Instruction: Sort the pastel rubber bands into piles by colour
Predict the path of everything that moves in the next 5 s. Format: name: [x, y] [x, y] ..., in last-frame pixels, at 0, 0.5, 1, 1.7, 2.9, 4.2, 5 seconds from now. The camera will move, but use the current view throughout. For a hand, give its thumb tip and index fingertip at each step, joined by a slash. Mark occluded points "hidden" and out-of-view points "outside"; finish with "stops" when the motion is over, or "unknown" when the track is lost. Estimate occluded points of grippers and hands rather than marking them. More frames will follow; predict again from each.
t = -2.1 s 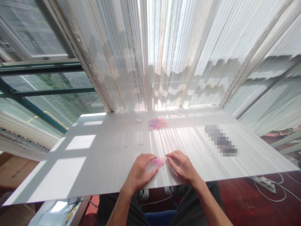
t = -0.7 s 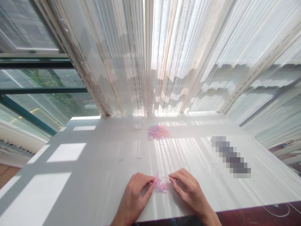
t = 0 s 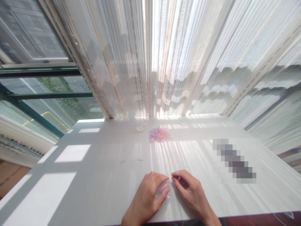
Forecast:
pink rubber band: hidden hidden [154, 159] [154, 169] [153, 165] [157, 159] [157, 159]
left hand: [165, 189]/[169, 181] [154, 182]/[156, 175] [153, 162]/[154, 159] [150, 171]/[151, 173] [150, 166]/[152, 167] [151, 175]/[153, 177] [135, 158]/[137, 155]
right hand: [174, 178]/[171, 177] [170, 180]/[167, 180] [156, 159]/[155, 161] [159, 170]/[155, 172] [159, 167]/[156, 167] [163, 159]/[160, 159] [162, 157]/[159, 159]

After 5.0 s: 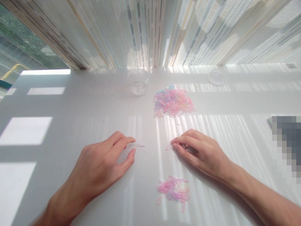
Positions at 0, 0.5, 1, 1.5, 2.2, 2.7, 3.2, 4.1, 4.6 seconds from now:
purple rubber band: [140, 146] [145, 147] [157, 162] [163, 169] [165, 170] stops
left hand: [130, 147]/[132, 142] [136, 148]/[140, 150] [146, 163]/[152, 164] [155, 167]/[159, 170] [160, 172]/[160, 170] [158, 169]/[159, 170] [157, 169]/[159, 170] [158, 171]/[160, 172] [157, 171]/[160, 173]
right hand: [179, 145]/[173, 146] [179, 144]/[174, 146] [174, 166]/[170, 161] [173, 172]/[169, 169] [172, 171]/[170, 170] [173, 172]/[172, 170] [173, 177]/[168, 169] [172, 173]/[169, 171] [173, 173]/[168, 172]

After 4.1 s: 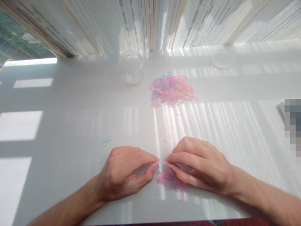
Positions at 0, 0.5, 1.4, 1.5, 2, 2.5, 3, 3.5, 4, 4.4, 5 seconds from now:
purple rubber band: [162, 162] [162, 162] [140, 143] [140, 143] [140, 141] [142, 139] [141, 144] [139, 142] stops
left hand: [155, 163]/[157, 164] [154, 163]/[157, 165] [131, 142]/[133, 143] [129, 142]/[133, 142] [131, 140]/[135, 137] [142, 142]/[141, 135] [137, 144]/[138, 144] [137, 145]/[141, 138] [138, 144]/[140, 138] [164, 212]/[166, 211] [144, 186]/[149, 184]
right hand: [170, 165]/[167, 163] [170, 165]/[166, 164] [176, 158]/[171, 161] [176, 158]/[170, 161] [177, 158]/[171, 160] [177, 159]/[171, 160] [176, 159]/[170, 160] [177, 158]/[171, 160] [177, 156]/[171, 158] [191, 139]/[186, 141] [181, 162]/[172, 154]

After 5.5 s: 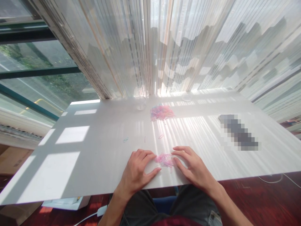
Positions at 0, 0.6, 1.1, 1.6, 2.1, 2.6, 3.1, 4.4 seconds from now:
purple rubber band: hidden hidden hidden hidden [154, 149] [144, 137] stops
left hand: [157, 166]/[157, 158] [161, 162]/[162, 156] [163, 155]/[166, 152] [166, 155]/[169, 154] [150, 149]/[152, 148] [142, 139]/[144, 138] [143, 141]/[146, 140] [144, 141]/[144, 140]

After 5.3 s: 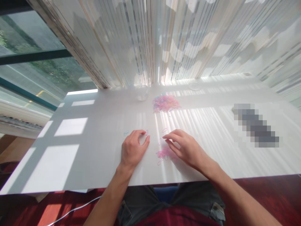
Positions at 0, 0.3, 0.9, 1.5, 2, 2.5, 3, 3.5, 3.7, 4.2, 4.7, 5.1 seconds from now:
pink rubber band: [160, 142] [158, 140] [173, 132] [167, 129] [168, 127] [167, 129] stops
left hand: [145, 136]/[145, 134] [144, 134]/[145, 135] [143, 135]/[144, 135] [143, 134]/[145, 135] [152, 137]/[154, 135] [162, 132]/[164, 129] stops
right hand: [169, 141]/[163, 140] [161, 139]/[160, 142] [175, 127]/[179, 132] [170, 128]/[169, 131] [175, 125]/[171, 126] [172, 130]/[170, 130] [171, 129]/[170, 131] [172, 131]/[169, 130] [171, 130]/[169, 131] [171, 129]/[168, 127] [172, 129]/[166, 126] [172, 130]/[170, 131]

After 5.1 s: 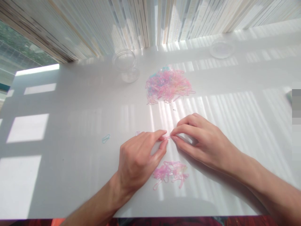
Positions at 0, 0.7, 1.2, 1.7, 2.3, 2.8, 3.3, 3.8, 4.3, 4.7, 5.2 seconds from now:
left hand: [162, 140]/[165, 135] [165, 138]/[165, 133] [167, 142]/[167, 135] [163, 140]/[167, 138] [163, 140]/[165, 137] [163, 139]/[165, 134] [163, 139]/[165, 136] [139, 134]/[142, 122] [107, 162]/[108, 153] [131, 178]/[136, 171] [153, 187]/[155, 180]
right hand: [176, 137]/[172, 138] [178, 135]/[174, 138] [183, 137]/[178, 140] [180, 138]/[175, 140] [179, 134]/[172, 136] [179, 133]/[171, 134] [176, 131]/[170, 131] [174, 128]/[170, 129] [169, 142]/[164, 135] [170, 144]/[164, 137] [188, 192]/[181, 187]

